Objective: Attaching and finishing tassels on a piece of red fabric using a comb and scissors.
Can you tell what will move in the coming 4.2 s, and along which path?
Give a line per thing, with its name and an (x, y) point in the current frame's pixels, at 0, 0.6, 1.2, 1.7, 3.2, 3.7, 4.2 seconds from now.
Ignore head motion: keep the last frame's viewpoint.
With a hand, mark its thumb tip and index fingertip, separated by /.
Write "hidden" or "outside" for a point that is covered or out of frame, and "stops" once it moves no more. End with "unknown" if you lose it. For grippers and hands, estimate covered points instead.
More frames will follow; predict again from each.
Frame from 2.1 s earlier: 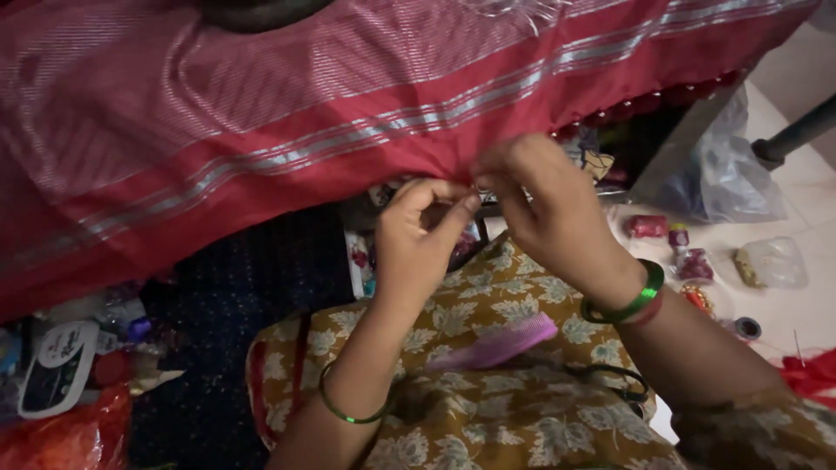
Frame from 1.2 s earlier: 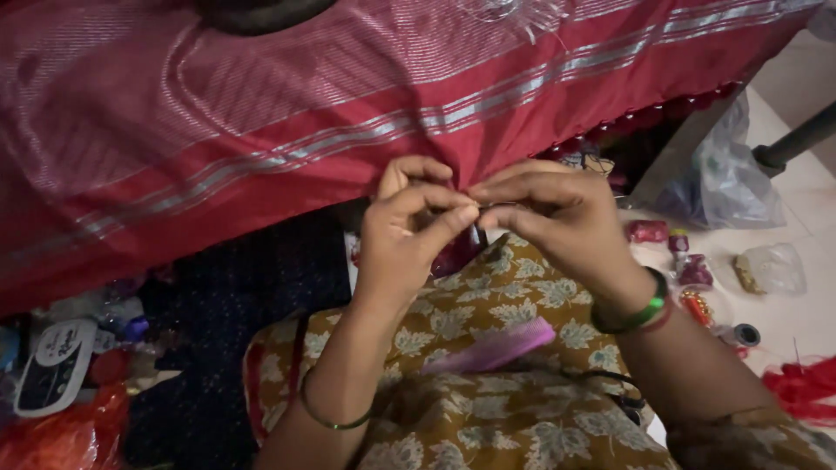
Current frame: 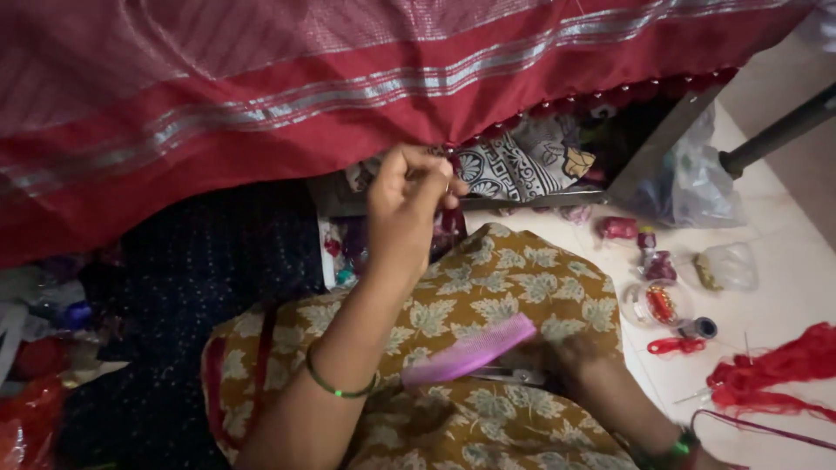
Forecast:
black-handled scissors: (542, 379) (587, 397) (559, 232) (558, 234) (544, 177) (549, 346) hidden
red fabric with silver stripes: (366, 85) (400, 63) (325, 81) (333, 82) stops
dark red thread bundle with needle: (447, 222) (460, 196) (435, 223) (438, 219) (442, 225) (418, 325) (387, 345)
left hand: (445, 165)/(438, 169) (462, 157)/(453, 158) (421, 177)/(413, 183) (414, 176)/(411, 184) (444, 179)/(453, 179) (416, 343)/(427, 350) (367, 341)/(381, 339)
right hand: (555, 366)/(543, 347) (615, 425)/(596, 402) (601, 294)/(610, 289) (597, 292)/(603, 281) (591, 230)/(596, 202) (600, 363)/(574, 353) (416, 326)/(406, 319)

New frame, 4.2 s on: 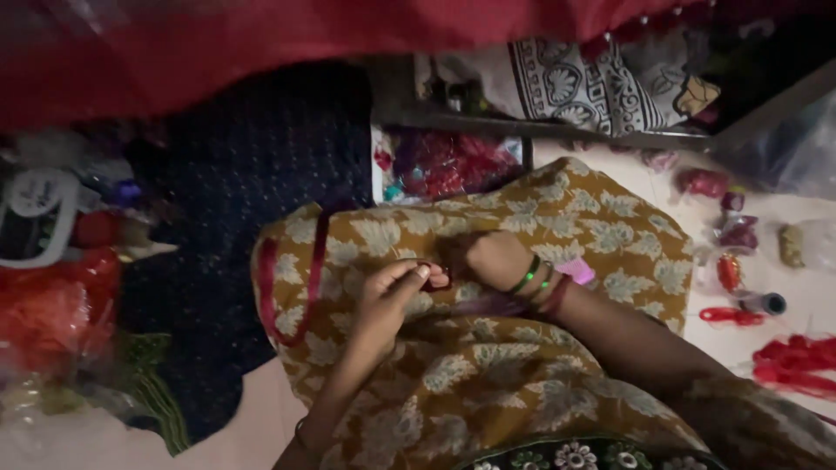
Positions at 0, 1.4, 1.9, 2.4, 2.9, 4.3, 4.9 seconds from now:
red fabric with silver stripes: (353, 20) (486, 9) (484, 15) (475, 12) (470, 12) (467, 7) (467, 4)
dark red thread bundle with needle: (438, 277) (575, 165) (581, 170) (563, 180) (555, 176) (568, 151) (579, 128)
left hand: (421, 269)/(434, 270) (558, 134)/(564, 134) (569, 145)/(578, 137) (565, 144)/(573, 143) (571, 130)/(582, 152) (573, 96)/(601, 96) (564, 104)/(585, 119)
right hand: (469, 265)/(459, 256) (590, 157)/(581, 154) (598, 157)/(593, 158) (587, 168)/(584, 165) (577, 163)/(577, 152) (693, 46)/(701, 49) outside

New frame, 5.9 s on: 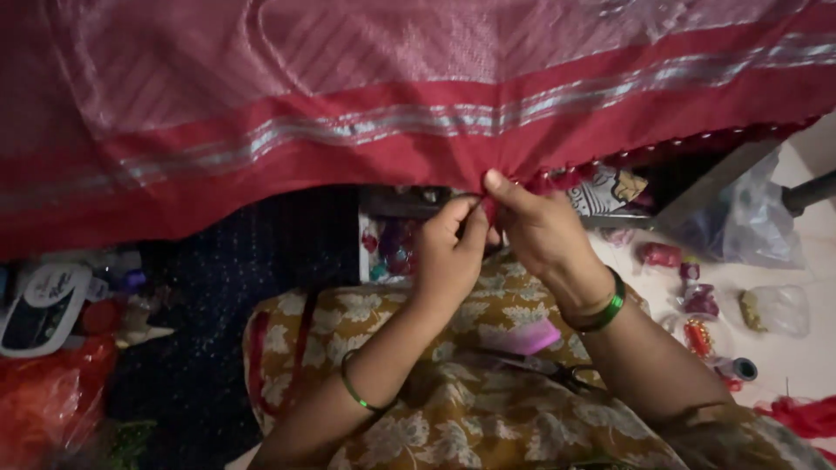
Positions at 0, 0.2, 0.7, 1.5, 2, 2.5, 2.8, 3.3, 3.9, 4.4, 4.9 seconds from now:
pink comb: (516, 341) (516, 341) (516, 341) (482, 278) (591, 231) (594, 187) (577, 209) (559, 205) (496, 343) stops
red fabric with silver stripes: (405, 111) (414, 103) (408, 156) (411, 145) (405, 126) (413, 87) (404, 87) (398, 94) (390, 82) (412, 105) (410, 110)
dark red thread bundle with needle: (490, 213) (512, 216) (478, 216) (477, 210) (477, 205) (487, 220) (489, 187) (482, 213) (483, 191) (502, 208) (508, 235)
left hand: (482, 205)/(489, 211) (489, 184)/(490, 197) (494, 170)/(500, 162) (500, 169)/(501, 161) (503, 157)/(506, 154) (506, 164)/(510, 173) (502, 163)/(509, 179) (495, 170)/(498, 181) (491, 190)/(501, 194) (492, 196)/(494, 190) (503, 196)/(511, 192)
right hand: (508, 170)/(493, 172) (514, 179)/(507, 193) (520, 323)/(494, 312) (526, 320)/(516, 284) (631, 250)/(630, 237) (604, 207)/(580, 180) (577, 224)/(560, 204) (582, 215)/(542, 194) (509, 297)/(504, 288) (515, 191)/(497, 199) (660, 115)/(645, 117)

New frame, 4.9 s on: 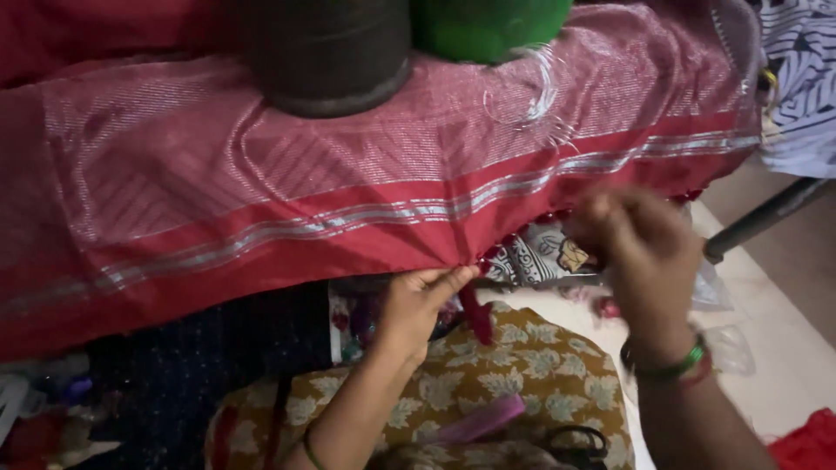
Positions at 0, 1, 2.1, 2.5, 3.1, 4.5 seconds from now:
red fabric with silver stripes: (379, 202) (368, 194) (369, 187) (357, 186) (350, 192) (355, 188)
dark red thread bundle with needle: (475, 311) (458, 271) (461, 294) (446, 301) (443, 276) hidden
left hand: (467, 275)/(474, 271) (448, 260)/(459, 261) (466, 264)/(479, 265) (471, 276)/(469, 265) (452, 267)/(450, 257) (450, 275)/(450, 267)
right hand: (587, 209)/(576, 209) (758, 365)/(739, 357) (490, 327)/(486, 318) (472, 255)/(459, 245) (454, 238)/(454, 229) (497, 291)/(477, 282)

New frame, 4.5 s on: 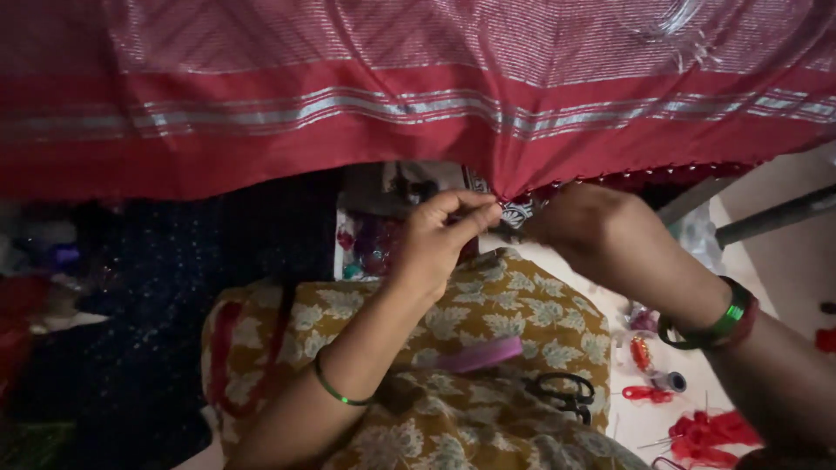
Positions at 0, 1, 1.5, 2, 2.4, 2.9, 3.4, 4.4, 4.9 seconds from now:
red fabric with silver stripes: (405, 97) (431, 103) (424, 101) (426, 103) (431, 102) (431, 98) (427, 100) (434, 109) (428, 118)
dark red thread bundle with needle: hidden (500, 216) (503, 224) (500, 213) (503, 219) (506, 227) (507, 224) (509, 218) (501, 234)
thin silver thread: hidden (511, 204) (493, 199) (502, 198) (525, 217) hidden hidden (511, 205) (510, 215)
left hand: (492, 212)/(493, 204) (507, 213)/(495, 207) (486, 204)/(475, 200) (500, 208)/(494, 205) (512, 221)/(511, 213) (503, 214)/(500, 212) (498, 215)/(495, 203) (512, 248)/(512, 235) (486, 218)/(490, 204)
right hand: (547, 235)/(529, 221) (526, 199)/(517, 201) (513, 201)/(510, 199) (515, 204)/(514, 201) (540, 235)/(532, 222) (524, 207)/(526, 159) (525, 206)/(519, 186) (521, 223)/(518, 220) (534, 227)/(533, 214)

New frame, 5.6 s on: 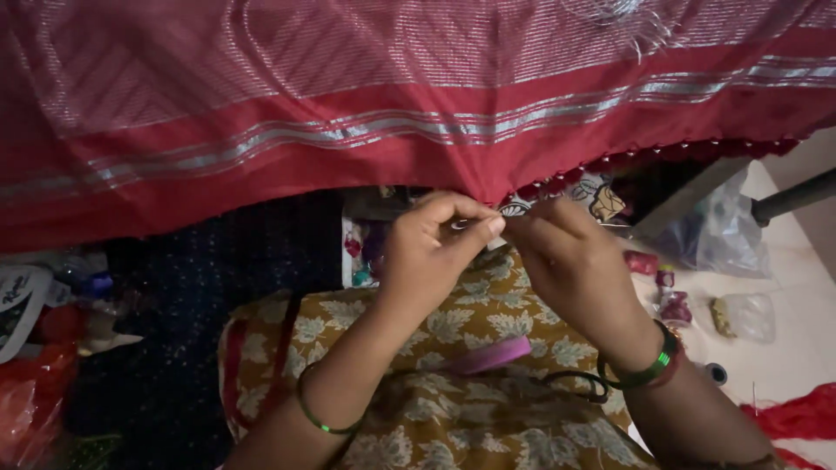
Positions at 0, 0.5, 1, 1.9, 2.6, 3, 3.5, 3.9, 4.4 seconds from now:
black-handled scissors: (554, 381) (554, 381) (554, 381) (554, 381) (554, 381) (546, 409) (626, 385) (557, 277) (597, 287)
red fabric with silver stripes: (398, 115) (395, 111) (402, 109) (405, 120) (404, 99) (413, 107) (384, 90) (355, 92) (357, 90)
dark red thread bundle with needle: (476, 244) (476, 245) (478, 246) (483, 248) (485, 220) (482, 226) (451, 234) (457, 238) (450, 190)
thin silver thread: (502, 215) (475, 179) (476, 218) (485, 216) (486, 197) (486, 189) (463, 183) (451, 191) hidden
left hand: (492, 222)/(488, 222) (478, 214)/(477, 213) (484, 215)/(478, 204) (458, 202)/(463, 205) (478, 236)/(478, 233) (484, 200)/(478, 199) (454, 190)/(448, 189) (436, 206)/(427, 212) (434, 172)/(436, 172)
right hand: (522, 237)/(509, 221) (498, 211)/(499, 180) (509, 209)/(506, 193) (518, 209)/(538, 214) (500, 283)/(493, 274) (586, 443)/(566, 406) (635, 415)/(632, 401) (607, 339)/(607, 329) (620, 339)/(627, 324)

